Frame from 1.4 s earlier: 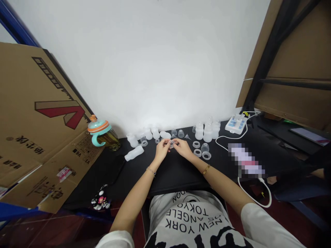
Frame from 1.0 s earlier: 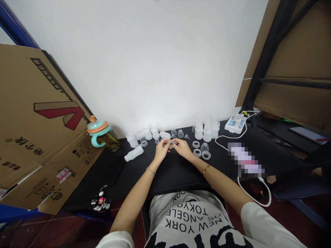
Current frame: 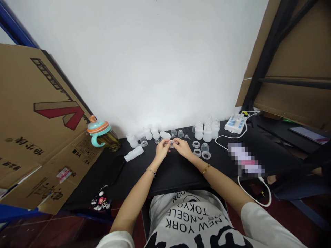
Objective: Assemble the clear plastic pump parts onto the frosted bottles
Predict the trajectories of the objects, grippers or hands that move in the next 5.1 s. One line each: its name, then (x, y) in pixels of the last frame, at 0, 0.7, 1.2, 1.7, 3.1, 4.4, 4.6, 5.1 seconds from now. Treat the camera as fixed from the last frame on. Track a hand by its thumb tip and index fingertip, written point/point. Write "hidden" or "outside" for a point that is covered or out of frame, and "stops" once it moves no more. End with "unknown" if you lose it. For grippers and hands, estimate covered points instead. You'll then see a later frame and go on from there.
clear plastic collar ring with silicone teat: (172, 143) (172, 144) (171, 144) (171, 144) (171, 144) (160, 140) stops
left hand: (172, 142)/(171, 141) (172, 141)/(171, 141) (172, 142)/(171, 141) (172, 142)/(171, 142) (172, 141)/(171, 141) (161, 137)/(160, 137) stops
right hand: (173, 143)/(171, 144) (173, 143)/(171, 144) (174, 143)/(171, 144) (173, 143)/(172, 145) (173, 143)/(171, 144) (161, 138)/(164, 143) (160, 137)/(163, 142) (164, 138)/(165, 144)

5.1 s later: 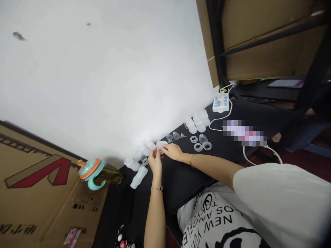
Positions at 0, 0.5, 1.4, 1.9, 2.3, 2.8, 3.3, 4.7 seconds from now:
clear plastic collar ring with silicone teat: (160, 151) (165, 149) stops
left hand: (159, 148)/(158, 147) (165, 147)/(165, 147) (165, 147)/(166, 147) stops
right hand: (160, 148)/(165, 152) (166, 147)/(163, 148) stops

